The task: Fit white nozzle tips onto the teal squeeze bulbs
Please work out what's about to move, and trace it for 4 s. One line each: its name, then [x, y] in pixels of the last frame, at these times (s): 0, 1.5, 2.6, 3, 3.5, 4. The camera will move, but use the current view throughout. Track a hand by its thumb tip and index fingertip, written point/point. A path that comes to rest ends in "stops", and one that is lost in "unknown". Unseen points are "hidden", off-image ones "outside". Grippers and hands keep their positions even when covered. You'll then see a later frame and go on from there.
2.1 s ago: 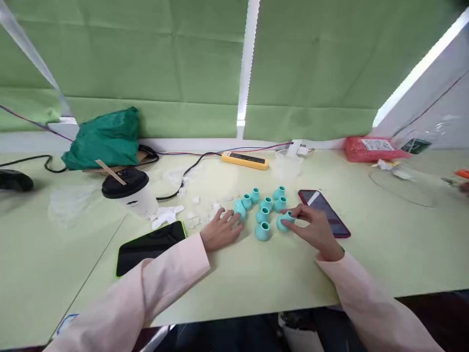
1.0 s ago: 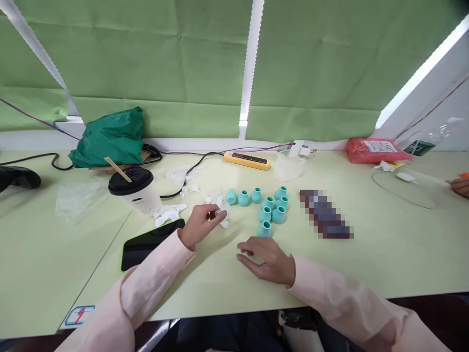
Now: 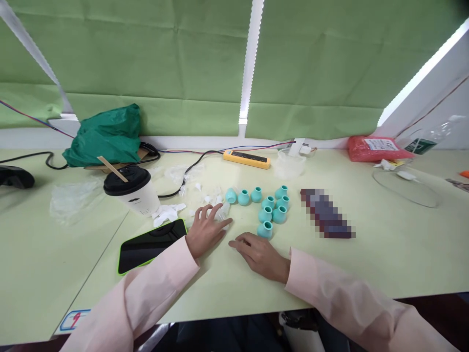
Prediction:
teal squeeze bulb: [265, 230] [265, 230] [265, 230] [265, 230] [265, 230] [235, 232]
clear plastic nozzle connector: hidden [239, 241] [241, 240] [240, 244] [251, 265] [267, 236]
left hand: [222, 228]/[232, 219] [231, 227]/[232, 225] [238, 249]/[243, 240] [230, 247]/[242, 236] [253, 226]/[255, 215] [241, 238]/[239, 231]
right hand: [242, 249]/[229, 246] [242, 245]/[238, 236] [244, 240]/[245, 237] [244, 244]/[246, 240] [251, 269]/[250, 258] [263, 241]/[272, 233]

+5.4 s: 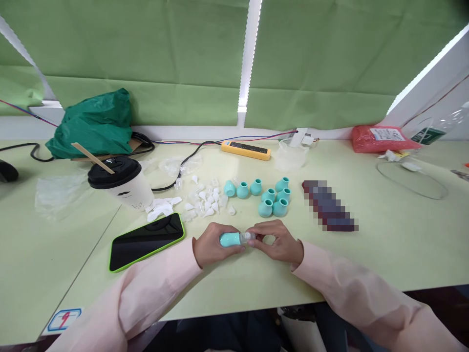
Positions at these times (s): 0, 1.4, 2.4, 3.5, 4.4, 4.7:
teal squeeze bulb: [230, 240] [216, 231] [217, 234] hidden [219, 171] [219, 171]
clear plastic nozzle connector: [247, 239] [232, 228] [232, 232] hidden hidden hidden
white nozzle tip: hidden [243, 227] [239, 232] hidden [218, 159] [218, 159]
left hand: [245, 250]/[243, 245] [237, 235]/[235, 230] [238, 237]/[239, 233] unknown
right hand: [250, 246]/[244, 241] [247, 234]/[245, 222] [245, 239]/[244, 228] [249, 231]/[242, 223] [242, 233]/[235, 226] [243, 231]/[238, 220]

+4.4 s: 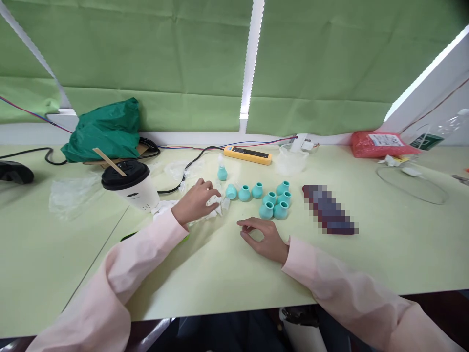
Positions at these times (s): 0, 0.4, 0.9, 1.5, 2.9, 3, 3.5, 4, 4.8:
left hand: [221, 205]/[223, 197] [228, 210]/[229, 207] [245, 234]/[244, 233] [198, 205]/[199, 201] [233, 224]/[235, 223] [237, 226]/[238, 225] [235, 224]/[236, 224] [236, 223]/[240, 224] [233, 236]/[245, 223]
right hand: [244, 234]/[237, 226] [245, 231]/[241, 221] [246, 225]/[245, 223] [248, 223]/[245, 219] [248, 222]/[243, 217] [247, 223]/[242, 218] [247, 225]/[241, 220] [247, 224]/[241, 219] [246, 227]/[246, 220]

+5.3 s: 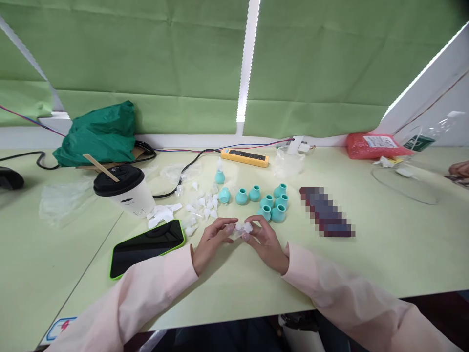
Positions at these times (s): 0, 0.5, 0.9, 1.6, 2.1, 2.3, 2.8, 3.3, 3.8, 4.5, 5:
teal squeeze bulb: [265, 212] [265, 212] [263, 213] [258, 228] [255, 236] [255, 239] [253, 235] [252, 236] [254, 238] stops
clear plastic nozzle connector: [241, 229] [235, 233] [232, 225] [233, 227] [232, 233] [233, 235] [234, 235] [235, 238] [241, 236] [242, 230] [238, 229]
left hand: [231, 226]/[240, 222] [233, 234]/[233, 232] [227, 223]/[234, 219] [234, 235]/[235, 227] [236, 236]/[237, 239] [237, 240]/[239, 241] [238, 241]/[241, 234] [235, 244]/[242, 235] [211, 213]/[216, 199] [225, 225]/[223, 221] [231, 229]/[233, 221]
right hand: [244, 235]/[246, 225] [245, 242]/[245, 221] [260, 213]/[264, 210] [246, 236]/[246, 223] [244, 245]/[245, 230] [243, 244]/[240, 231] [242, 249]/[239, 232] [245, 255]/[238, 237] [245, 240]/[244, 232] [242, 235]/[240, 231] [243, 238]/[239, 227]

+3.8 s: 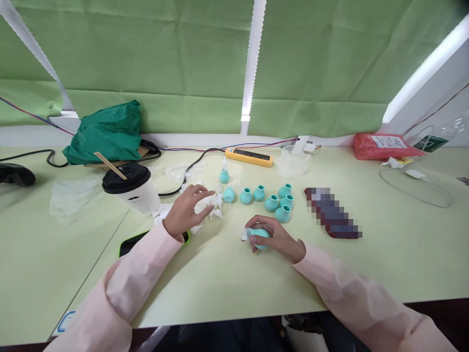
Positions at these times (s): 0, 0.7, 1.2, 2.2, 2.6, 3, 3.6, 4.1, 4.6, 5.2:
teal squeeze bulb: [260, 238] [261, 238] [261, 236] [258, 243] [260, 238] [263, 245] [215, 166] [206, 177] stops
clear plastic nozzle connector: [246, 235] [247, 230] [244, 229] [242, 236] [243, 235] [248, 240] [203, 159] hidden hidden hidden
white nozzle tip: hidden [227, 221] [233, 222] [233, 232] [234, 231] [236, 233] [192, 153] [204, 163] stops
left hand: [216, 212]/[221, 197] [231, 224]/[228, 220] [236, 228]/[238, 220] [235, 238]/[238, 232] [238, 238]/[240, 231] [243, 240]/[244, 232] [207, 162]/[207, 160] [209, 169]/[203, 161] [224, 206]/[224, 200] [224, 204]/[224, 204]
right hand: [250, 239]/[250, 231] [248, 234]/[245, 230] [248, 238]/[244, 227] [249, 243]/[242, 231] [248, 242]/[240, 232] [250, 248]/[245, 237] [265, 231]/[261, 213] [255, 238]/[254, 224] [249, 240]/[247, 232] [250, 239]/[248, 232]

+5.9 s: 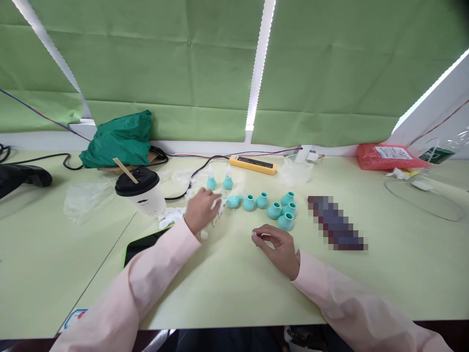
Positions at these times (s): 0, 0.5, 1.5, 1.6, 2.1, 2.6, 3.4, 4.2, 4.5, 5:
teal squeeze bulb: [286, 222] [286, 222] [286, 222] [286, 222] [286, 222] [286, 222] [273, 216] [261, 240] [261, 243] [256, 249]
clear plastic nozzle connector: hidden [221, 205] [245, 236] [245, 237] [243, 236] [238, 235] [234, 224] [242, 235] [243, 239] [241, 246]
left hand: [226, 206]/[226, 204] [223, 199]/[223, 188] [247, 238]/[246, 226] [247, 238]/[246, 226] [247, 238]/[247, 224] [244, 235]/[247, 227] [236, 224]/[239, 221] [245, 238]/[247, 232] [248, 244]/[249, 243] [246, 251]/[239, 258]
right hand: [255, 239]/[252, 236] [257, 236]/[256, 231] [256, 239]/[250, 237] [255, 240]/[249, 237] [252, 239]/[249, 237] [256, 239]/[259, 231] [275, 222]/[277, 215] [254, 241]/[258, 238] [257, 244]/[255, 240] [255, 248]/[254, 247]

